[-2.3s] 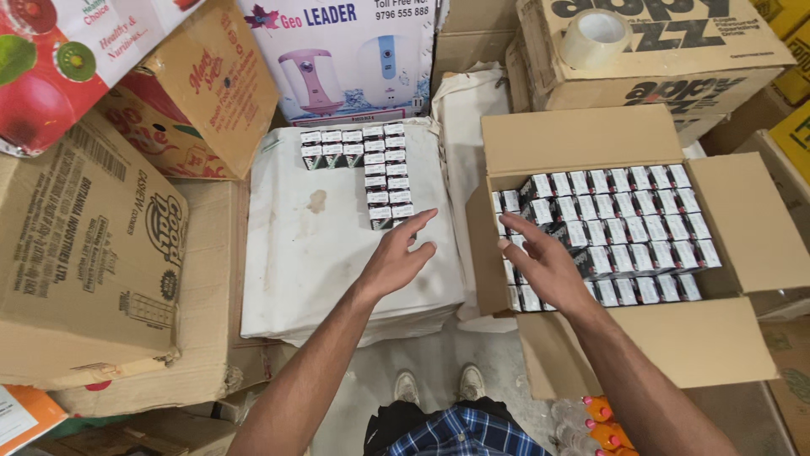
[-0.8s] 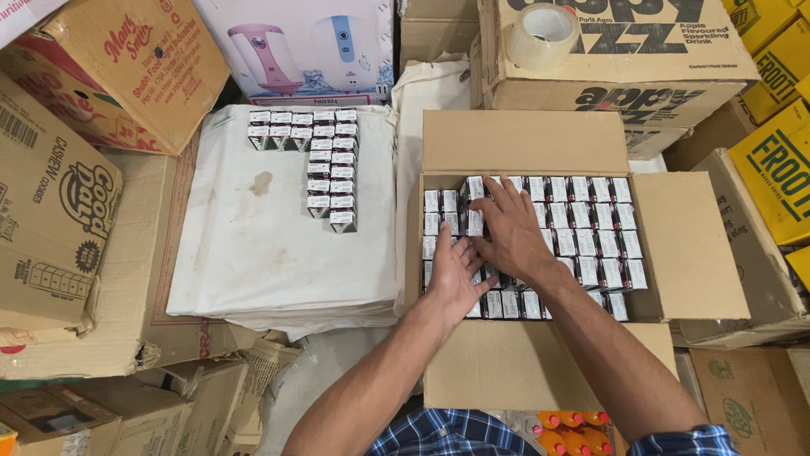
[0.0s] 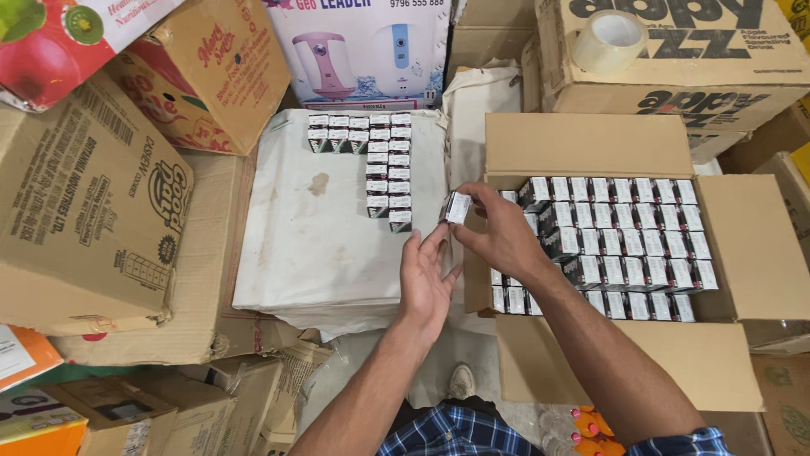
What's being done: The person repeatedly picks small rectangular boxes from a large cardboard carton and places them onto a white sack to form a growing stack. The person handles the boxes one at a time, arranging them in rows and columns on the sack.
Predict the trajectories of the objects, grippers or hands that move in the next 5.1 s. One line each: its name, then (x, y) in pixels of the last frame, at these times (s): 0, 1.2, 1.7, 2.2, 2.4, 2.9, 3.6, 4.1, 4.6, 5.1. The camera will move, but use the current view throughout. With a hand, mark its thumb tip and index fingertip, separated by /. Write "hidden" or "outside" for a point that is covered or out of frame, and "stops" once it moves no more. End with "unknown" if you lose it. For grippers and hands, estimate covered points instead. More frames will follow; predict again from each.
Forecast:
small black and white Appy juice box: (457, 208) (374, 252) (374, 251) (375, 237) (378, 228) (379, 219) stops
left hand: (414, 230)/(443, 221) (351, 254)/(363, 252) (338, 262)/(361, 269) (341, 245)/(364, 247) (347, 235)/(368, 237) (350, 230)/(370, 231) (380, 246)/(384, 207) (470, 234)/(473, 189) (536, 213)/(526, 188) (526, 187)/(513, 194)
right hand: (453, 229)/(459, 188) (387, 269)/(394, 242) (405, 253)/(398, 268) (412, 239)/(394, 247) (420, 232)/(403, 241) (426, 224)/(412, 240) (417, 232)/(413, 198) (529, 221)/(528, 188) (556, 215)/(559, 194) (535, 203)/(533, 187)

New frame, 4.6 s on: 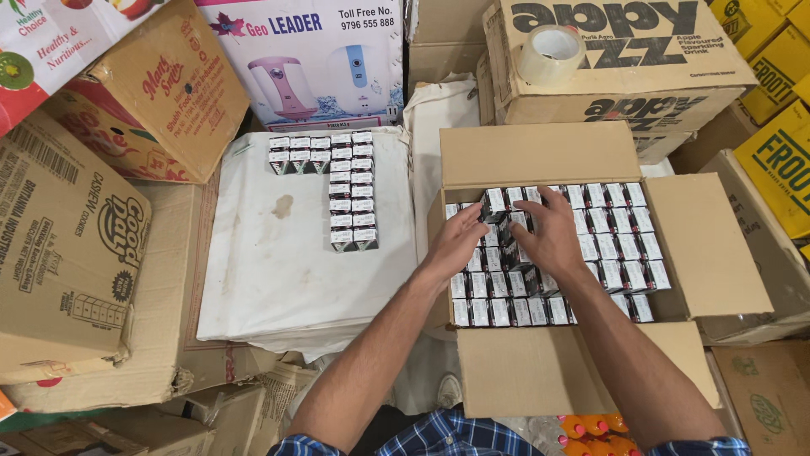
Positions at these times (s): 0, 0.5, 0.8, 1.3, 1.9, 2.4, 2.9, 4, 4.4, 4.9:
small black and white Appy juice box: (494, 203) (484, 201) (483, 203) (494, 209) (461, 202) (361, 232) (326, 263) (315, 230) (317, 199) (321, 175)
left hand: (488, 227)/(480, 201) (479, 201)/(471, 207) (464, 198)/(468, 208) (462, 199)/(475, 207) (459, 200)/(444, 192) (359, 233)/(352, 229) (315, 272)/(319, 268) (276, 229)/(308, 238) (283, 197)/(312, 209) (289, 170)/(314, 187)
right hand: (514, 225)/(516, 204) (494, 214)/(490, 198) (490, 220)/(490, 198) (488, 225)/(492, 194) (463, 224)/(452, 185) (361, 250)/(349, 219) (334, 269)/(316, 249) (301, 247)/(323, 233) (292, 218)/(309, 202) (291, 194)/(302, 175)

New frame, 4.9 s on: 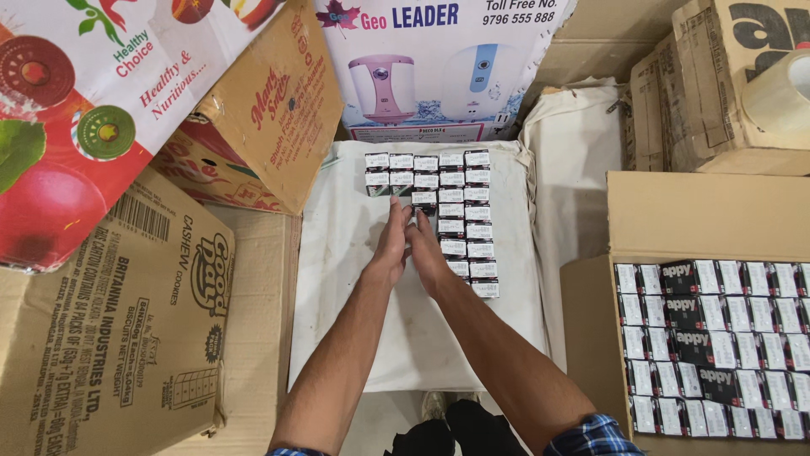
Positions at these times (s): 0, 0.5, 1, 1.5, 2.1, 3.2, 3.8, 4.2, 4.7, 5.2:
small black and white Appy juice box: (709, 348) (709, 348) (709, 348) (709, 348) (709, 348) (691, 342) (620, 332) (471, 305) (419, 308) (421, 306)
left hand: (392, 196)/(408, 208) (398, 199)/(405, 206) (416, 253)/(415, 211) (488, 306)/(492, 248) (680, 374)/(692, 323) (691, 358)/(674, 315) (624, 348)/(587, 262) (467, 314)/(452, 274) (412, 317)/(407, 291) (410, 319)/(398, 296)
right hand: (399, 230)/(404, 201) (395, 228)/(392, 196) (444, 248)/(438, 212) (584, 320)/(573, 270) (776, 392)/(764, 329) (718, 390)/(704, 359) (631, 349)/(640, 304) (488, 334)/(488, 287) (432, 331)/(432, 297) (439, 332)/(442, 311)

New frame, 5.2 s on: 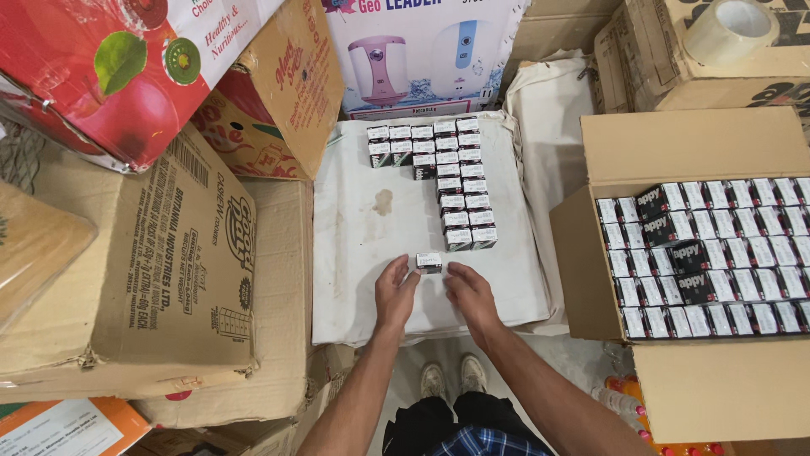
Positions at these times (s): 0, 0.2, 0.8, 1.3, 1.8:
small black and white Appy juice box: (429, 262) (430, 263) (417, 212) (424, 180) (425, 180)
left hand: (420, 273)/(407, 256) (411, 275)/(412, 273) (392, 212)/(403, 221) (403, 178)/(414, 191) (403, 195)/(411, 204)
right hand: (448, 277)/(449, 263) (456, 273)/(446, 268) (413, 221)/(428, 211) (408, 199)/(418, 186) (412, 230)/(410, 213)

